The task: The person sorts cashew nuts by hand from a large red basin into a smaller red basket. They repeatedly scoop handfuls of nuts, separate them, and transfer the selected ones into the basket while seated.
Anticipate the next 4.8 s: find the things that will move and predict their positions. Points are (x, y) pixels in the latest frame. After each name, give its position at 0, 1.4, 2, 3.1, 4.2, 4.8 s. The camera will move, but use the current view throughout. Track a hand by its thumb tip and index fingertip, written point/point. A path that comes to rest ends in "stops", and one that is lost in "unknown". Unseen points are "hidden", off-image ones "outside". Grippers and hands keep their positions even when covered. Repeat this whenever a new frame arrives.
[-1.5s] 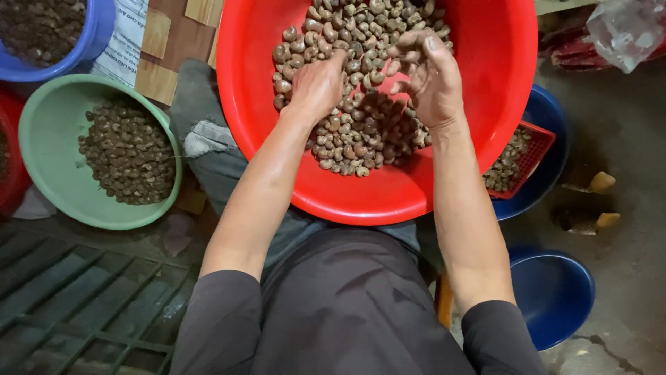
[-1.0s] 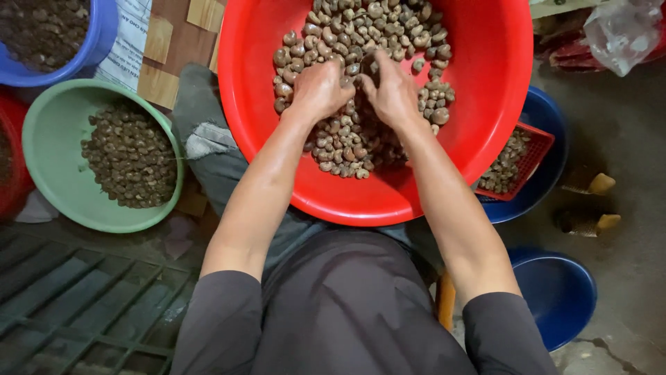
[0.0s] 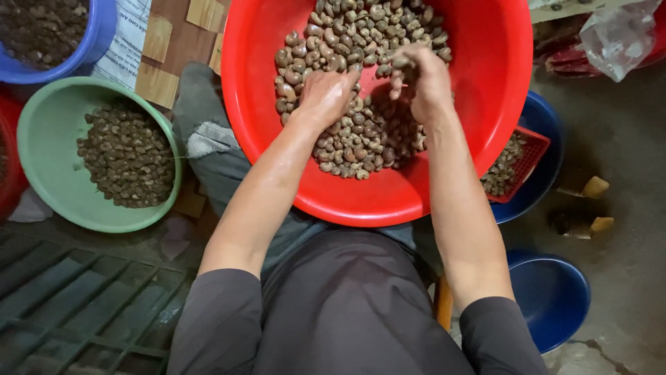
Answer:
handful of cashew nuts: (408, 75) hidden (401, 86) (405, 89) hidden (370, 83)
left hand: (335, 91)/(346, 96) (325, 84)/(326, 85) (353, 47)/(360, 44) (347, 86)/(346, 92) (350, 46)/(349, 47) (358, 44)/(365, 39)
right hand: (406, 49)/(396, 56) (372, 99)/(392, 94) (393, 58)/(392, 61) (391, 64)/(392, 66) (359, 78)/(362, 84) (380, 49)/(364, 59)

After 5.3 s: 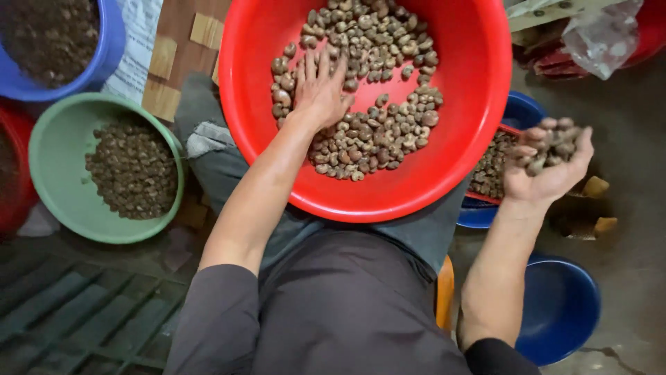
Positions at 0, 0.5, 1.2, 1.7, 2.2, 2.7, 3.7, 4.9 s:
large red plastic basin: (365, 79) (398, 81) (401, 93) (360, 77) stops
left hand: (351, 98)/(342, 56) (416, 193)/(413, 161) (385, 226)/(384, 205) (346, 97)/(339, 86) (335, 77)/(340, 75) (349, 94)/(352, 72) (354, 98)/(349, 97) (333, 93)/(335, 79)
right hand: (581, 131)/(565, 123) (557, 163)/(534, 155) (580, 115)/(584, 102) (374, 96)/(381, 95) (375, 93)/(378, 81) (375, 99)/(374, 101) (364, 115)/(370, 103) (370, 121)/(377, 121)

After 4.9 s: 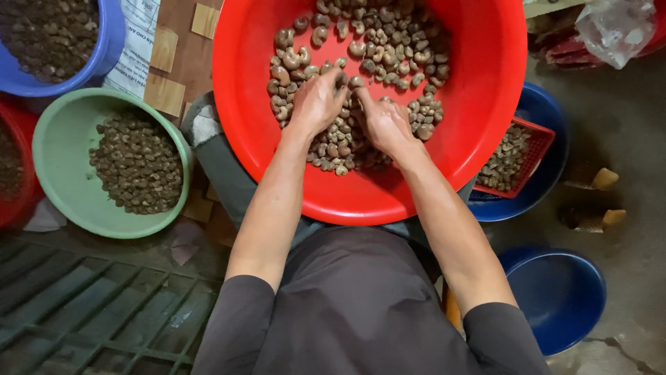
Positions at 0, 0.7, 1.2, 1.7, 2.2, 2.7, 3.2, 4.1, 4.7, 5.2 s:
handful of cashew nuts: hidden hidden hidden (412, 90) (415, 91) (420, 93) (408, 95) (388, 100) (567, 153) hidden
left hand: (342, 90)/(344, 75) (361, 76)/(354, 80) (344, 62)/(345, 68) (356, 78)/(349, 110) (347, 62)/(355, 61) (344, 97)/(337, 87) (359, 100)/(346, 95) (337, 68)/(323, 40) (368, 89)/(367, 79) (368, 93)/(370, 87)
right hand: (379, 117)/(387, 119) (366, 98)/(381, 82) (367, 108)/(382, 96) (411, 64)/(406, 64) (377, 104)/(387, 113) (426, 68)/(413, 69) (385, 105)/(402, 91) (409, 68)/(384, 77) (604, 149)/(585, 137) (591, 130)/(588, 120)

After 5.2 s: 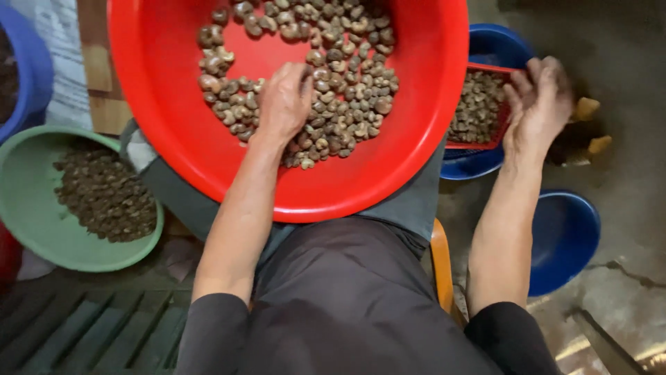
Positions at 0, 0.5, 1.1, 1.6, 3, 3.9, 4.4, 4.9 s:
left hand: (308, 82)/(309, 75) (288, 89)/(289, 94) (292, 80)/(303, 73) (309, 82)/(311, 81) (292, 88)/(285, 83) (288, 71)/(288, 61) (296, 76)/(294, 83) (261, 60)/(277, 47)
right hand: (549, 73)/(547, 62) (345, 85)/(345, 71) (329, 72)/(328, 66) (325, 80)/(330, 75) (310, 105)/(320, 95) (329, 84)/(337, 74) (346, 47)/(340, 54) (307, 92)/(323, 79)

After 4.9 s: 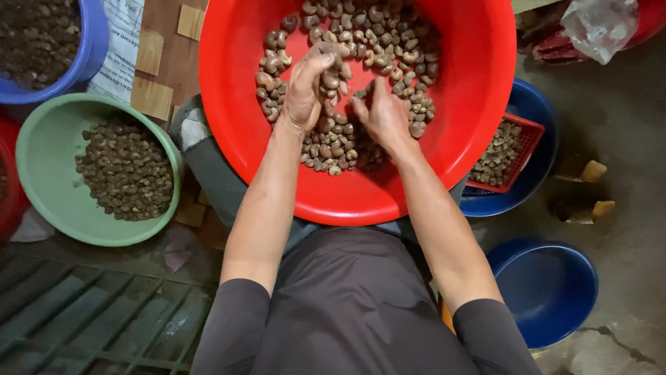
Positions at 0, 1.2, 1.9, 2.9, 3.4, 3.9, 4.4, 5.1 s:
large red plastic basin: (358, 75) (358, 75) (385, 88) (376, 88) (366, 90) stops
left hand: (331, 60)/(347, 52) (356, 76)/(359, 66) (376, 108)/(375, 100) (312, 91)/(314, 90) (301, 93)/(312, 93) (309, 94)/(314, 100) (331, 84)/(335, 76) (329, 62)/(351, 60)
right hand: (354, 99)/(371, 90) (589, 155)/(568, 147) (510, 125)/(540, 101) (456, 132)/(471, 113) (441, 134)/(453, 119) (416, 116)/(422, 97) (380, 102)/(376, 85) (360, 88)/(370, 89)

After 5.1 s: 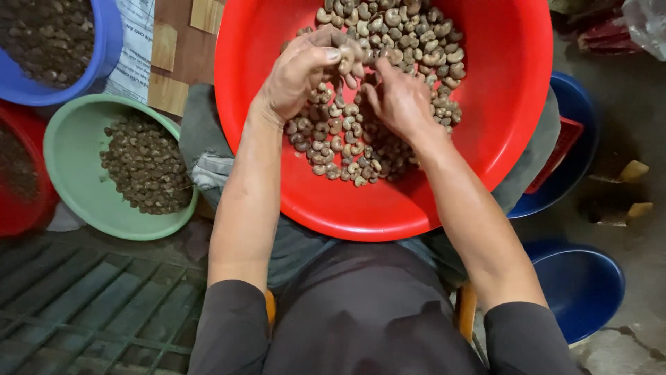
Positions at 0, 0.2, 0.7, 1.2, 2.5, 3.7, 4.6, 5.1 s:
handful of cashew nuts: hidden hidden (413, 64) hidden hidden hidden (433, 73) (423, 74)
left hand: (336, 53)/(359, 51) (343, 47)/(349, 56) (325, 87)/(316, 80) (339, 68)/(344, 66) (348, 53)/(348, 54) (353, 48)/(351, 56) (369, 120)/(366, 114) (358, 106)/(355, 101)
right hand: (371, 79)/(382, 80) (370, 81)/(383, 85) (425, 43)/(406, 36) (386, 104)/(374, 82) (373, 110)/(384, 104) (389, 104)/(403, 101) (455, 29)/(427, 34) (442, 39)/(420, 46)

